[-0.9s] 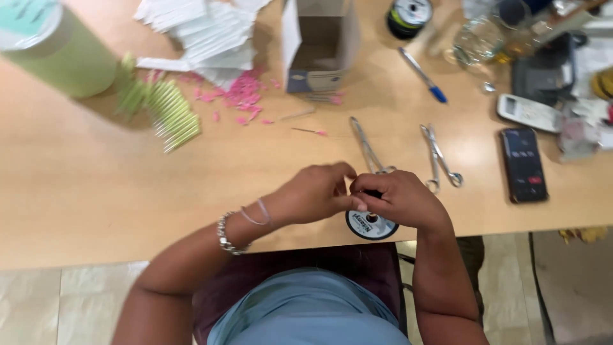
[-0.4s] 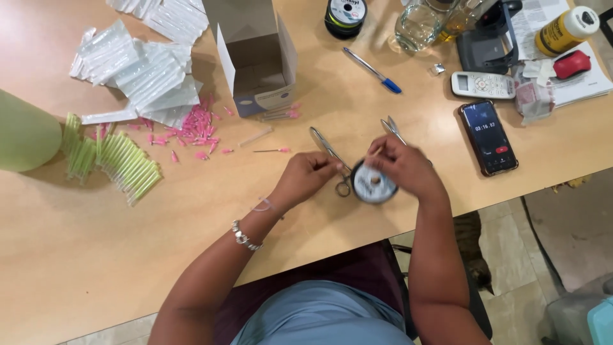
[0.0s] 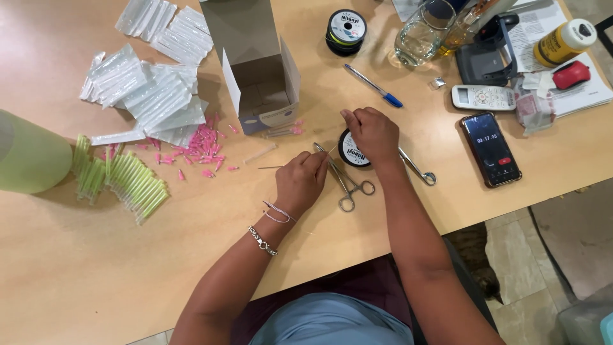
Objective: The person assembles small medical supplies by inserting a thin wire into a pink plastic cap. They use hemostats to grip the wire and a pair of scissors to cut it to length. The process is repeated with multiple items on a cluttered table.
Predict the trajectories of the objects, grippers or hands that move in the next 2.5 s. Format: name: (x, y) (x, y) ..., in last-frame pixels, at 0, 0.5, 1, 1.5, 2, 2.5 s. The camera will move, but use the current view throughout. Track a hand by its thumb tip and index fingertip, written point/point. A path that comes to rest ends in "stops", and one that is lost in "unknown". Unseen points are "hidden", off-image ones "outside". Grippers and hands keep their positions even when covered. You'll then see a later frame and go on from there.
steel scissors: (409, 162) (409, 162) (406, 168) (407, 167) (373, 186) (336, 179)
right hand: (343, 112)/(355, 129) (396, 144)/(402, 136) (412, 191)/(421, 175) (413, 190)/(419, 183) (377, 207)/(378, 196) (349, 189)/(346, 200)

